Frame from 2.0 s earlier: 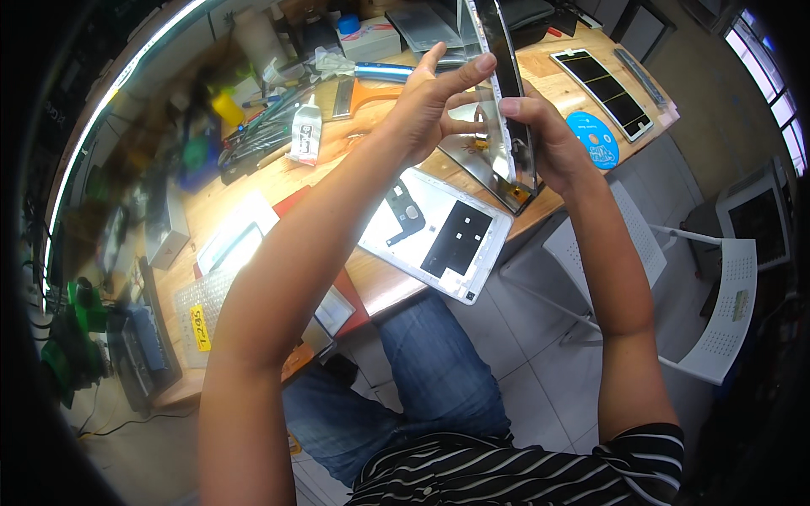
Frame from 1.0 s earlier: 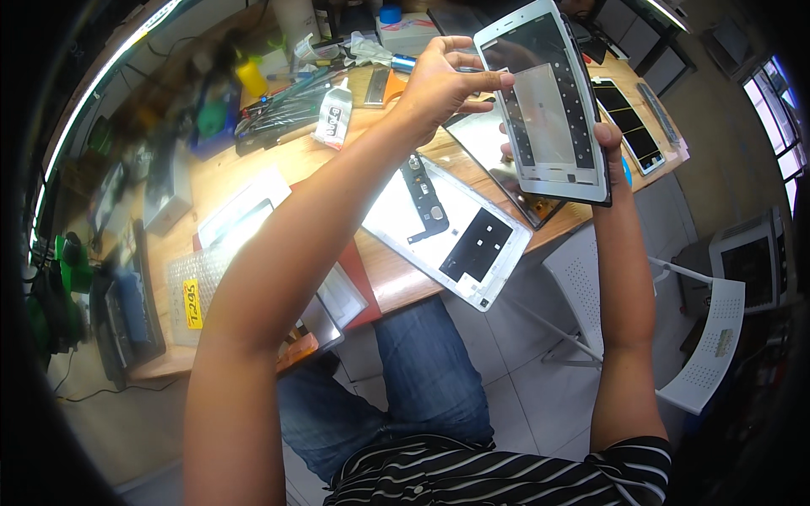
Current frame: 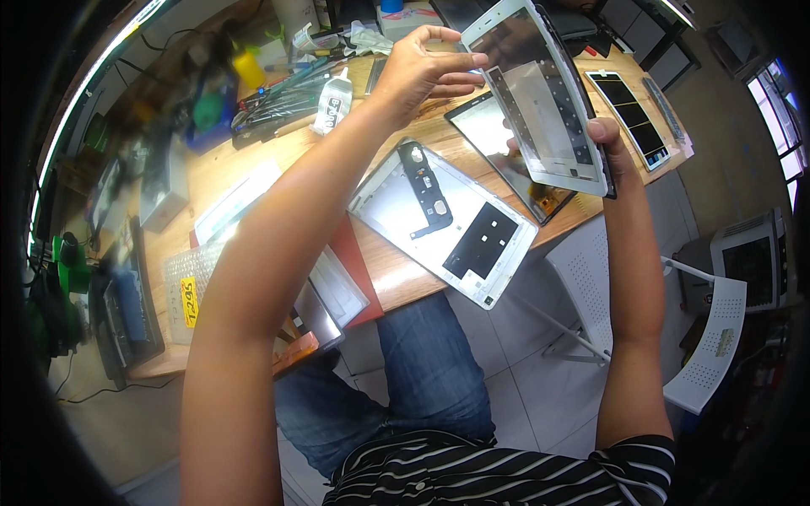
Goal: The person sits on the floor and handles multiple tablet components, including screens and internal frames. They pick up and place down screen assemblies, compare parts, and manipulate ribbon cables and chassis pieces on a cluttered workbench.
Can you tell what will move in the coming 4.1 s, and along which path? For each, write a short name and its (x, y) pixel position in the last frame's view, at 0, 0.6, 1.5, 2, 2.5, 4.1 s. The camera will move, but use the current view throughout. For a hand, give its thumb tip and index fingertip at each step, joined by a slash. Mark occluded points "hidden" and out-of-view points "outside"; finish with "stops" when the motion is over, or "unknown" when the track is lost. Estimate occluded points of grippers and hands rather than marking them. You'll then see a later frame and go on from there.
white tablet chassis with battery and circuit board: (540, 99) (534, 96) (530, 97) (515, 96) (570, 85) (182, 307)
black tablet display panel with handwriting on its back: (583, 92) (579, 90) (571, 88) (533, 88) (603, 86) (275, 298)
clear touchscreen glass with white and black bezel: (533, 96) (524, 94) (514, 94) (486, 131) (484, 145) hidden
left hand: (481, 58)/(454, 40) (469, 60)/(445, 40) (462, 51)/(439, 41) (429, 31)/(441, 61) (450, 82)/(399, 62) (189, 329)/(171, 288)
right hand: (591, 128)/(520, 110) (585, 125)/(514, 112) (579, 122)/(511, 103) (532, 103)/(515, 115) (614, 92)/(550, 79) (333, 421)/(270, 233)

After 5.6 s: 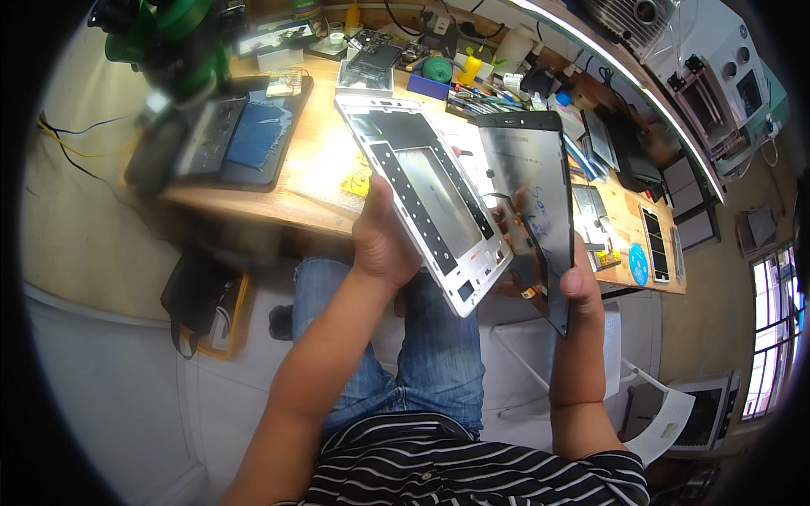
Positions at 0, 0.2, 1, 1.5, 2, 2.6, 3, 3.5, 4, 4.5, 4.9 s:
white tablet chassis with battery and circuit board: (424, 200) (426, 207) (443, 206) (452, 205) (440, 220) (436, 199) (442, 200) (450, 201) (496, 208) (506, 211) (480, 212)
black tablet display panel with handwriting on its back: (532, 213) (515, 207) (466, 212) (477, 196) (511, 178) (474, 175) (464, 179) (456, 187) (537, 195) (549, 207) (488, 210)
left hand: (360, 172)/(430, 135) (386, 203)/(429, 145) (467, 242)/(417, 133) (484, 241)/(419, 134) (419, 242)/(446, 165) (425, 201)/(424, 144) (450, 220)/(438, 145) (477, 225)/(427, 135) (539, 308)/(453, 149) (542, 276)/(468, 161) (510, 278)/(443, 144)
right hand: (562, 285)/(512, 194) (532, 296)/(510, 186) (481, 289)/(481, 179) (486, 253)/(482, 170) (530, 211)/(501, 162) (485, 237)/(483, 158) (476, 249)/(484, 165) (470, 264)/(474, 180) (536, 285)/(490, 181) (546, 294)/(496, 182) (494, 308)/(487, 190)

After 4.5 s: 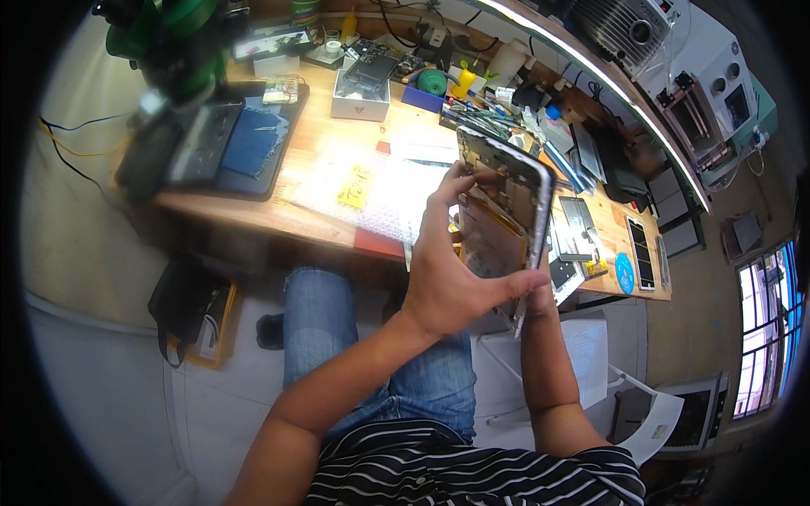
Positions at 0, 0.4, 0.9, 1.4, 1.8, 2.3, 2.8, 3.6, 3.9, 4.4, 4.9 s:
white tablet chassis with battery and circuit board: (502, 225) (478, 226) (520, 210) (502, 214) (427, 244) (385, 275) (332, 264) (346, 260) (405, 220) (408, 269) (418, 273)
black tablet display panel with handwriting on its back: (544, 221) (485, 224) (470, 229) (454, 235) (443, 239) (428, 257) (379, 245) (378, 240) hidden hidden hidden
left hand: (537, 287)/(467, 176) (508, 290)/(442, 159) (538, 198)/(480, 145) (547, 248)/(467, 161) (439, 255)/(459, 194) (386, 311)/(440, 209) (297, 243)/(413, 174) (335, 280)/(414, 176) (403, 247)/(404, 219) (419, 287)/(417, 261) (439, 297)/(430, 268)
right hand: (542, 304)/(491, 197) (492, 318)/(483, 205) (604, 215)/(525, 173) (555, 241)/(487, 208) (447, 266)/(461, 199) (408, 294)/(431, 210) (409, 353)/(383, 304) (412, 344)/(387, 311) (496, 281)/(482, 250) (470, 281)/(471, 261) (445, 288)/(423, 255)

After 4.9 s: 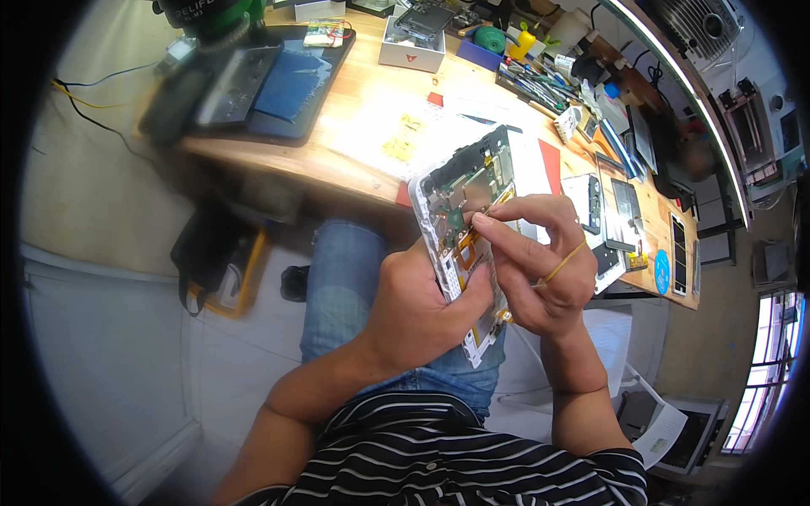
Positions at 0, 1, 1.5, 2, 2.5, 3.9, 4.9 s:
white tablet chassis with battery and circuit board: (468, 240) (488, 247) (496, 248) (494, 248) (492, 244) (604, 165) (585, 149)
left hand: (487, 270)/(481, 236) (504, 269)/(498, 240) (508, 271)/(509, 219) (504, 275)/(501, 216) (485, 258)/(477, 203) (600, 180)/(607, 137) (585, 158)/(580, 128)
right hand: (495, 261)/(479, 221) (519, 250)/(504, 213) (527, 252)/(514, 215) (516, 263)/(505, 225) (524, 239)/(582, 163) (613, 163)/(591, 142) (590, 149)/(608, 129)

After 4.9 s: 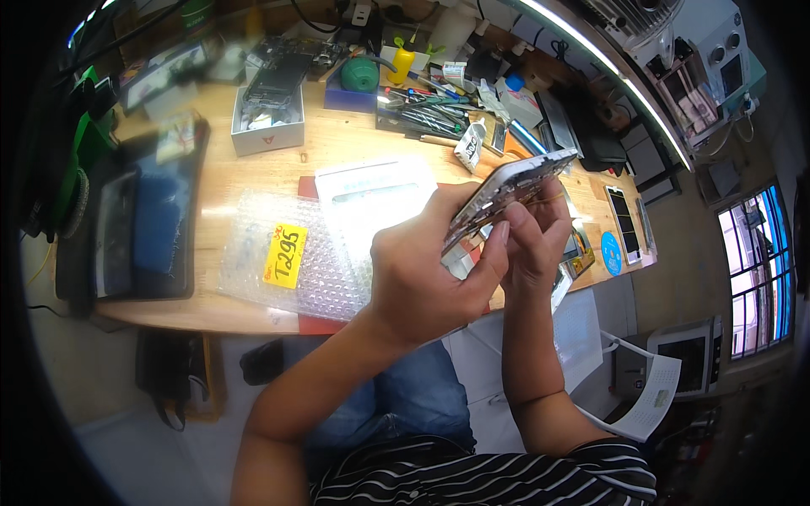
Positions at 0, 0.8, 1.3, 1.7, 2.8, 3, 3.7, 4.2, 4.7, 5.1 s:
white tablet chassis with battery and circuit board: (496, 213) (540, 248) (440, 385) (455, 392) (465, 401) (469, 403) stops
left hand: (498, 232)/(485, 196) (560, 274)/(520, 207) (384, 371)/(465, 341) (403, 392)/(472, 343) (427, 409)/(475, 343) (452, 417)/(479, 348) (467, 442)/(472, 338) (462, 428)/(471, 340) (442, 418)/(478, 357) (455, 422)/(487, 363)
right hand: (503, 209)/(523, 165) (565, 209)/(539, 177) (459, 377)/(474, 348) (465, 380)/(469, 360) (470, 386)/(479, 370) (472, 381)/(484, 373) (470, 393)/(487, 384) (470, 395)/(486, 385) (469, 395)/(480, 381) (477, 405)/(481, 389)

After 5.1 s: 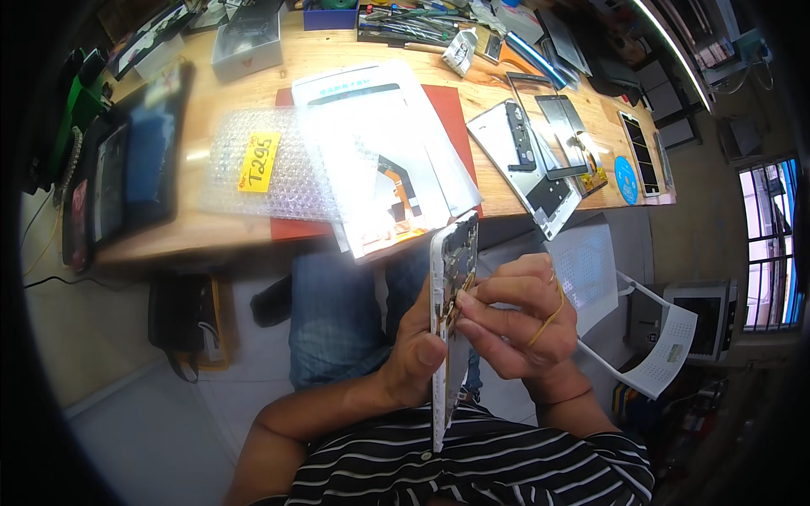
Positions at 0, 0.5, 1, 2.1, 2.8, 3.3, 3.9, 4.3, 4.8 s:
white tablet chassis with battery and circuit board: (451, 323) (449, 308) (453, 309) (460, 306) (452, 299) (455, 298) (432, 291) (450, 287) (461, 288)
left hand: (420, 337)/(477, 277) (401, 311)/(470, 269) (413, 317)/(472, 257) (429, 331)/(467, 239) (398, 319)/(480, 262) (430, 341)/(470, 239) (454, 339)/(450, 224) (472, 327)/(464, 229) (469, 322)/(469, 216)
right hand: (459, 325)/(459, 300) (456, 301)/(460, 273) (465, 300)/(467, 273) (463, 307)/(470, 281) (462, 293)/(467, 269) (462, 307)/(464, 277) (443, 317)/(454, 284) (456, 322)/(471, 292) (463, 324)/(477, 299)

